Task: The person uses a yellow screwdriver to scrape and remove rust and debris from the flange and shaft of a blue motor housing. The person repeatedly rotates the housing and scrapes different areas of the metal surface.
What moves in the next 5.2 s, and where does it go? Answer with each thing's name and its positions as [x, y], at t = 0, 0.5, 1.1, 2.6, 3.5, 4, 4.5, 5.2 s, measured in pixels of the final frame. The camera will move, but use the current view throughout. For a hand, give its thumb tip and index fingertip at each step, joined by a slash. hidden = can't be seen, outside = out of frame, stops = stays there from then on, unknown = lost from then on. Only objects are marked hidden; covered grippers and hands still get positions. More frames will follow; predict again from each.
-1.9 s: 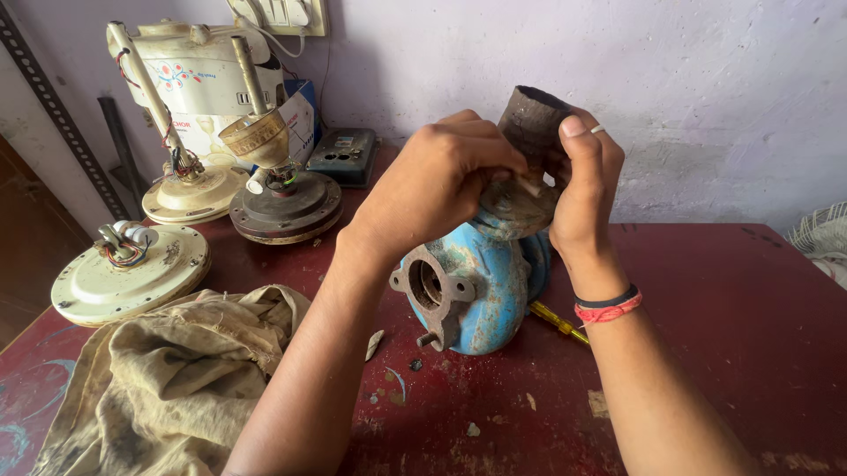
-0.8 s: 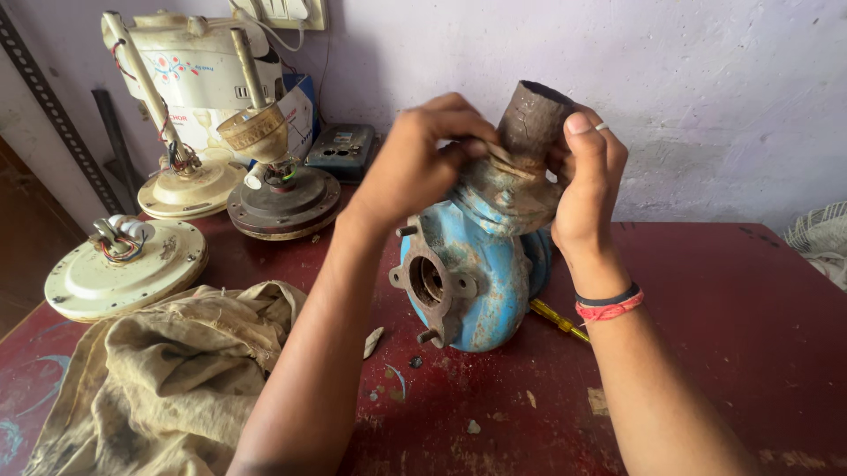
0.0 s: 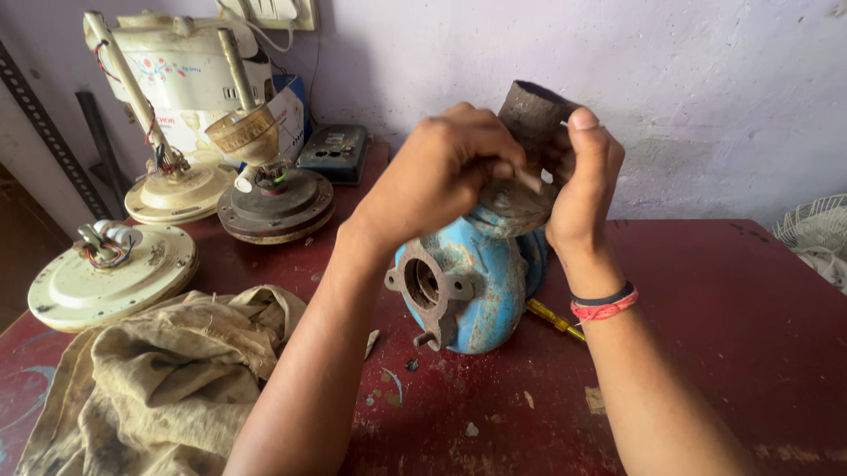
folded strip of sandpaper: [527, 178] [485, 155] [490, 150] [460, 126] [325, 66] [493, 146] [480, 144] hidden
left hand: [496, 164]/[514, 159] [467, 145]/[482, 139] [475, 143]/[494, 135] [446, 126]/[462, 118] [311, 69]/[325, 58] [487, 153]/[493, 139] [479, 170]/[494, 153] [458, 152]/[488, 154]
right hand: [585, 123]/[545, 126] [582, 112]/[546, 132] [584, 117]/[548, 132] [580, 122]/[542, 130] [588, 114]/[543, 106] [593, 115]/[546, 115] [588, 115]/[553, 135] [587, 118]/[545, 123]

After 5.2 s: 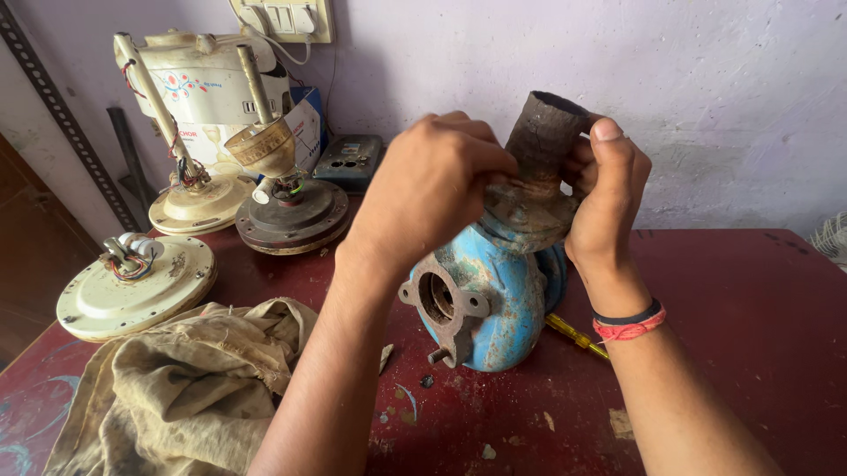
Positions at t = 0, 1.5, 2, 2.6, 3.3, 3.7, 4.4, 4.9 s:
blue motor housing with rusty pipe: [500, 262] [498, 262] [496, 262] [492, 255] [483, 262] [484, 259] stops
folded strip of sandpaper: hidden [502, 168] [508, 153] [515, 134] [540, 164] [521, 179] [528, 160] [520, 162]
left hand: [476, 167]/[507, 169] [483, 168]/[511, 157] [465, 164]/[491, 157] [507, 120]/[508, 102] [540, 243]/[516, 79] [527, 249]/[509, 75] [523, 222]/[496, 73] [524, 222]/[498, 72]
right hand: [611, 131]/[566, 135] [606, 118]/[574, 155] [601, 121]/[580, 161] [555, 155]/[555, 116] [560, 180]/[562, 166] [533, 172]/[531, 171] [537, 154]/[536, 160] [539, 156]/[536, 160]

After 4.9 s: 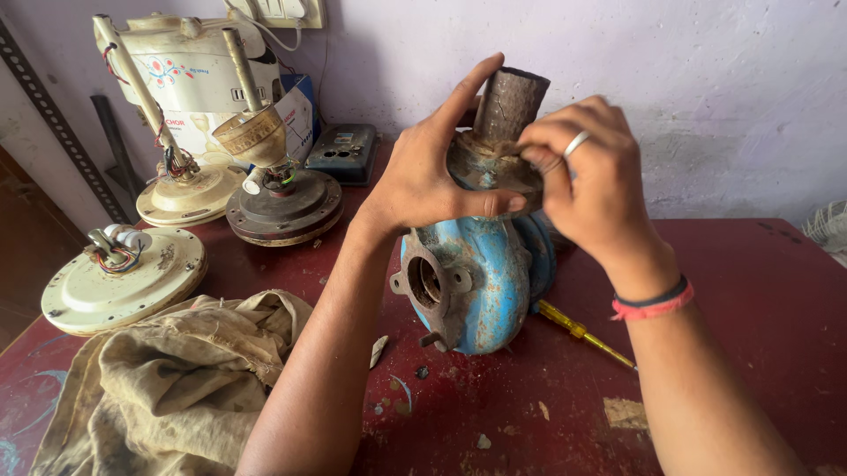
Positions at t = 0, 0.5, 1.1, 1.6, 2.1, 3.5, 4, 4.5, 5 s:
folded strip of sandpaper: [517, 149] [519, 152] [514, 150] [542, 140] [525, 143] [524, 148] [524, 146] [520, 149] [510, 152]

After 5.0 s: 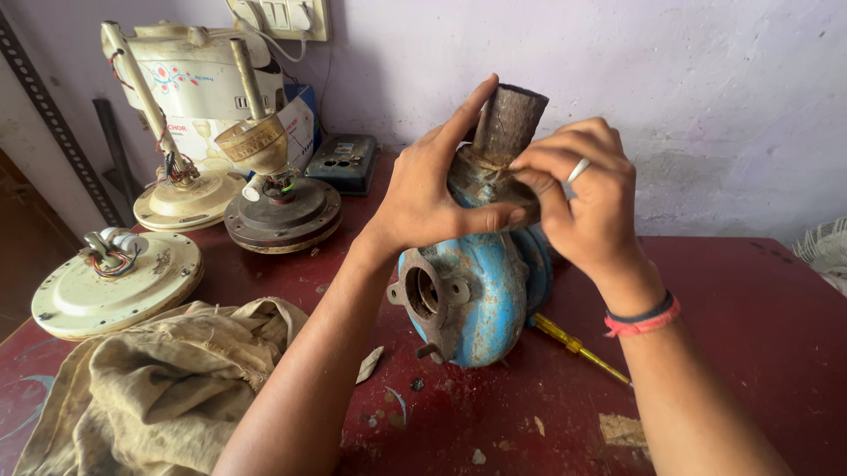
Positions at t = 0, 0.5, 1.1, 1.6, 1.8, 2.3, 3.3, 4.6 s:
folded strip of sandpaper: [508, 171] [500, 184] [508, 171] [512, 178] [526, 172] [528, 151] [504, 176] [658, 365]
left hand: [520, 224]/[490, 78] [519, 222]/[487, 80] [519, 221]/[484, 80] [519, 223]/[489, 81] [519, 222]/[489, 80] [518, 223]/[486, 80] [518, 222]/[488, 79] [513, 170]/[484, 85]
right hand: [522, 166]/[524, 168] [519, 171]/[519, 167] [520, 167]/[519, 169] [531, 171]/[528, 168] [532, 167]/[532, 162] [530, 160]/[529, 161] [518, 177]/[517, 176] [649, 346]/[657, 346]

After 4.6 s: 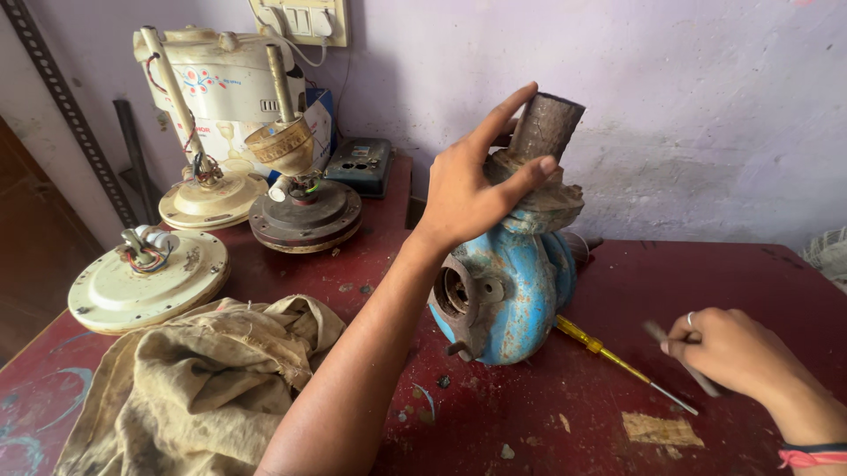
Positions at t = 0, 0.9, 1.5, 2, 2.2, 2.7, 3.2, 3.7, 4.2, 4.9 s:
blue motor housing with rusty pipe: [507, 255] [510, 262] [514, 257] [534, 254] stops
folded strip of sandpaper: [682, 358] [671, 352] [663, 348] stops
yellow screwdriver: [598, 348] [596, 347] [843, 142] [713, 128] [701, 128] [705, 147] [702, 164] [700, 170] [721, 171] [740, 187]
left hand: [553, 168]/[526, 87] [509, 187]/[534, 95] [505, 178]/[525, 93] [509, 184]/[536, 98] [513, 184]/[541, 99] [515, 187]/[546, 100] [519, 189]/[550, 102] [518, 190]/[549, 103] [512, 185]/[541, 100] [513, 186]/[542, 100]
right hand: [667, 343]/[674, 342] [634, 369]/[632, 363] [814, 179]/[792, 168] [632, 147]/[625, 140] [620, 151]/[612, 156] [607, 170]/[604, 174] [599, 186]/[593, 184] [589, 189]/[590, 183] [595, 185]/[598, 176] [598, 183]/[605, 185]

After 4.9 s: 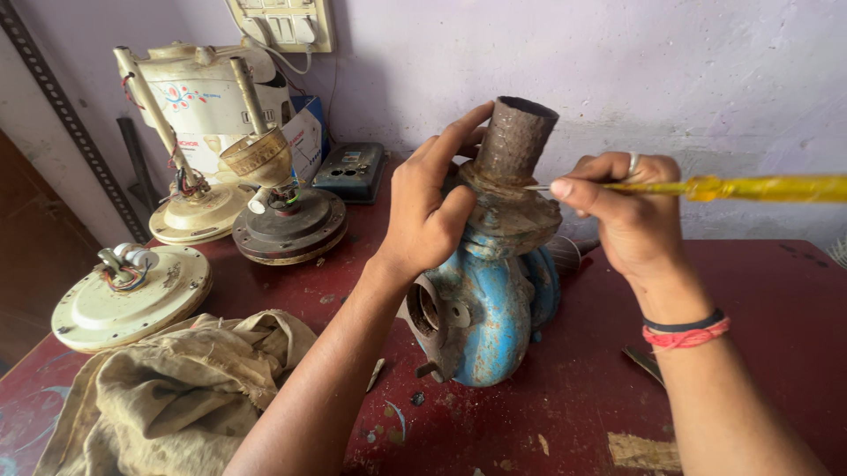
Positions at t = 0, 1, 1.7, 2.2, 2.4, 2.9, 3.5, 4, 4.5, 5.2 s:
blue motor housing with rusty pipe: [488, 271] [488, 272] [485, 278] [480, 283] [483, 281] [485, 285] [481, 293] [483, 260] stops
yellow screwdriver: [704, 189] [598, 255] [620, 256] [621, 259] [616, 258] [616, 258] [674, 247] [735, 181] [661, 217] [633, 238]
left hand: [461, 195]/[484, 99] [461, 189]/[485, 99] [372, 380]/[358, 331] [385, 397]/[370, 352] [392, 397]/[378, 353] [413, 363]/[397, 330] [508, 135]/[470, 63] [476, 145]/[474, 93] [453, 157]/[468, 97] [450, 170]/[473, 104]
right hand: [562, 186]/[569, 187] [550, 143]/[545, 93] [545, 161]/[549, 102] [542, 171]/[549, 112] [539, 169]/[548, 108] [541, 171]/[547, 110] [596, 144]/[573, 89] [582, 146]/[578, 147] [543, 172]/[543, 172] [542, 178]/[534, 180]

